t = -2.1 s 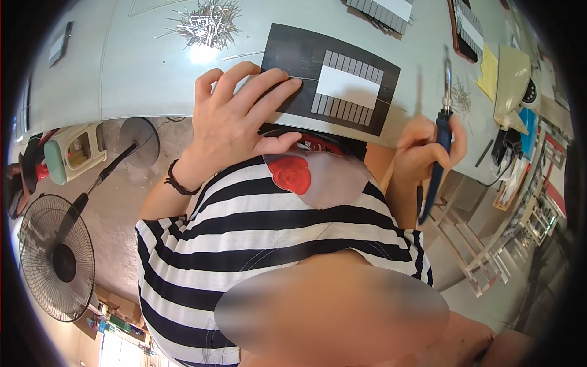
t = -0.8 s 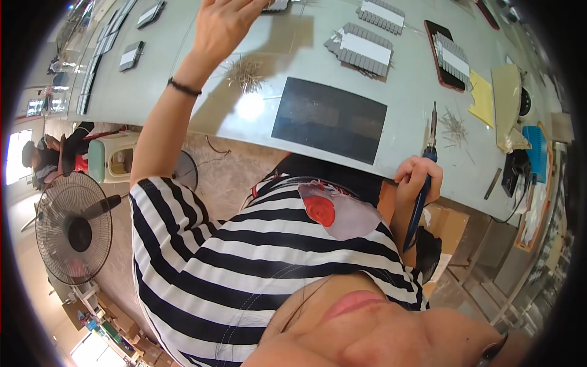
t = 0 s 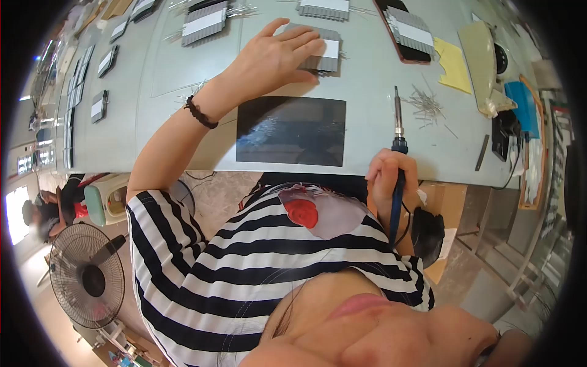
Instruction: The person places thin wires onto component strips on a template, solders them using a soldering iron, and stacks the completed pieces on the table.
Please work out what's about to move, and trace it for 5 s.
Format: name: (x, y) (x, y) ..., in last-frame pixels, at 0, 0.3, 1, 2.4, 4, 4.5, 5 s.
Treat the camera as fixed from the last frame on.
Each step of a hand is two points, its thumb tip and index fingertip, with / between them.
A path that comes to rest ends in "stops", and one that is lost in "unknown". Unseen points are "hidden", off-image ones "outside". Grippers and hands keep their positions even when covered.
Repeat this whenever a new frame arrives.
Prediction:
blue soldering iron: (400, 151) (401, 150) (427, 97) (387, 130) (395, 147) (390, 145) (387, 143)
gray component strip with white band: (314, 48) (315, 50) (304, 122) (293, 130) stops
left hand: (306, 74)/(323, 43) (306, 73)/(319, 51) (291, 143)/(308, 125) (292, 150)/(305, 135) (293, 153)/(306, 138) unknown
right hand: (380, 161)/(380, 157) (385, 158)/(383, 158) (401, 99)/(414, 100) (357, 132)/(366, 128) (385, 140)/(400, 141) (378, 139)/(393, 140) (374, 138)/(389, 138)

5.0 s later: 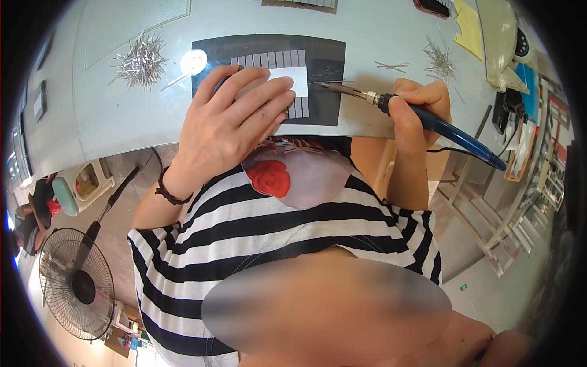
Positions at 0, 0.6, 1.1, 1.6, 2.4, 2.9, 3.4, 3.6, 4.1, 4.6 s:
blue soldering iron: (402, 107) (399, 103) (402, 99) (424, 105) (335, 102) (315, 100) (308, 100) (310, 99) (303, 99) (305, 100)
thin silver wire: (174, 82) (174, 82) (174, 82) (174, 82) (209, 91) (214, 87) (222, 85) (224, 84) (217, 84) (217, 84)
left hand: (271, 113)/(288, 92) (269, 114)/(287, 93) (270, 113)/(286, 93) (267, 112)/(287, 91) (225, 121)/(214, 89) (227, 121)/(217, 89) unknown
right hand: (386, 97)/(406, 101) (386, 93)/(406, 98) (379, 85)/(398, 92) (427, 91)/(435, 103) (324, 95)/(353, 96) (293, 90)/(321, 91) (288, 90)/(313, 89) (290, 90)/(314, 89) (281, 86)/(310, 92) (281, 86)/(310, 92)

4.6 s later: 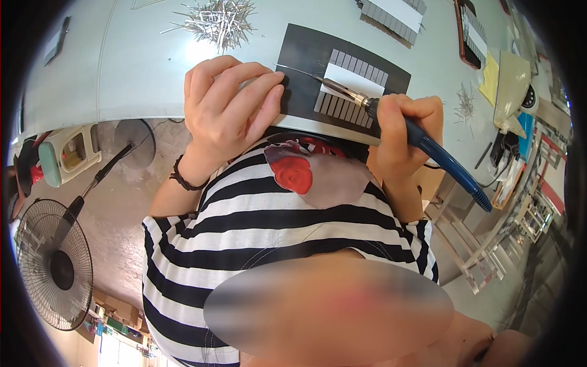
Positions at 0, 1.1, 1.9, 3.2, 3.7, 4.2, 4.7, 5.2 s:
blue soldering iron: (393, 119) (463, 138) (471, 148) (450, 121) (442, 116) (445, 122) (436, 117) (434, 117)
gray component strip with white band: (352, 86) (326, 67) outside outside hidden hidden hidden hidden
gray component strip with white band: (393, 11) (393, 11) (393, 11) (366, 88) (366, 90) (370, 89) stops
thin silver wire: hidden hidden (453, 112) (420, 116) (401, 110) (412, 111) (400, 114) (400, 110)
left hand: (274, 87)/(276, 78) (297, 82)/(333, 59) outside (349, 149)/(370, 110) (350, 144)/(371, 111) (353, 140)/(368, 109) stops
right hand: (376, 101)/(397, 113) (462, 139)/(470, 138) (471, 158)/(482, 144) (421, 114)/(436, 105) (404, 108)/(427, 110) (415, 113)/(429, 115) (408, 110)/(423, 112) (402, 110)/(418, 114)

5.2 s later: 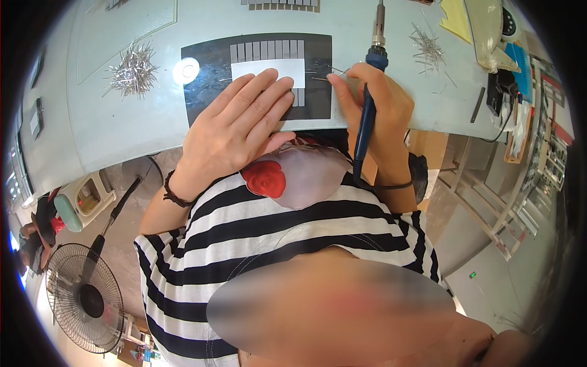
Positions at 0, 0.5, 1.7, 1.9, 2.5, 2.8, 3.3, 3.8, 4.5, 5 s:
blue soldering iron: (374, 72) (388, 74) (389, 81) (369, 77) (348, 80) (328, 62) (322, 71) (320, 69) (331, 75) (325, 78)
left hand: (286, 129)/(283, 95) (282, 128)/(285, 93) (244, 117)/(245, 98) (224, 107)/(225, 90) (259, 144)/(266, 111) (259, 148)/(265, 113) (256, 147)/(260, 114) (253, 141)/(259, 110) (261, 139)/(257, 101) (265, 123)/(260, 84)
right hand: (332, 79)/(351, 76) (341, 83)/(362, 77) (334, 86)/(355, 81) (316, 90)/(333, 81) (295, 105)/(312, 91) (287, 97)/(297, 73) (281, 115)/(288, 82) (282, 110)/(288, 80) (289, 111)/(299, 85) (288, 111)/(297, 89)

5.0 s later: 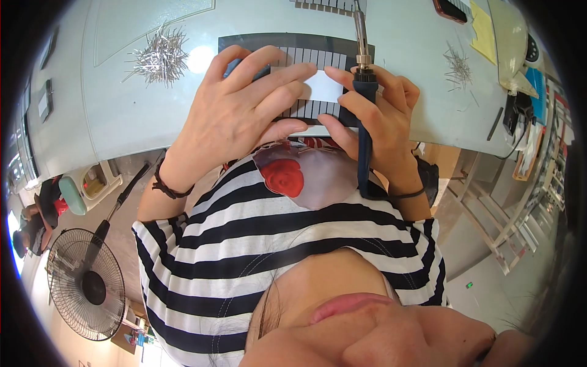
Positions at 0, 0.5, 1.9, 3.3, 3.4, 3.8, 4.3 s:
blue soldering iron: (365, 90) (366, 90) (398, 110) (448, 123) (453, 131) (438, 133) (429, 139)
left hand: (302, 128)/(301, 88) (290, 121)/(280, 91) (314, 141)/(326, 107) (316, 138)/(324, 102) (316, 139)/(325, 102) (323, 141)/(331, 100) (320, 144)/(329, 103)
right hand: (324, 117)/(339, 98) (323, 119)/(342, 101) (370, 117)/(381, 116) (475, 170)/(463, 104) (473, 148)/(458, 111) (442, 128)/(445, 118) (431, 132)/(438, 127)

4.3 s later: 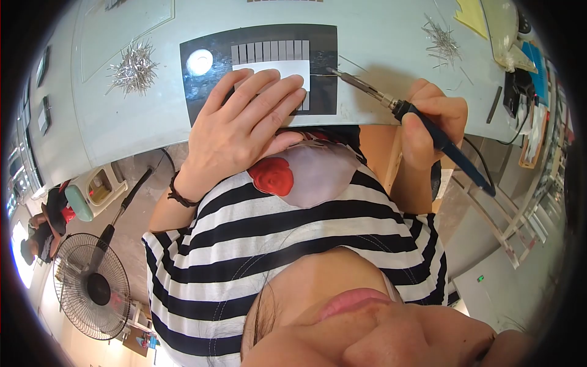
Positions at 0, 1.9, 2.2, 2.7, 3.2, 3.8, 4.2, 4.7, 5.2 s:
blue soldering iron: (411, 117) (406, 107) (405, 107) (401, 110) (406, 104) (410, 108) (436, 84) (398, 84) (361, 78)
right hand: (413, 109)/(420, 103) (391, 98)/(403, 97) (393, 98)/(396, 99) (390, 95)/(404, 104) (392, 88)/(406, 102) (399, 94)/(414, 107) (445, 86)/(465, 80) (398, 88)/(427, 74) (356, 83)/(386, 62)

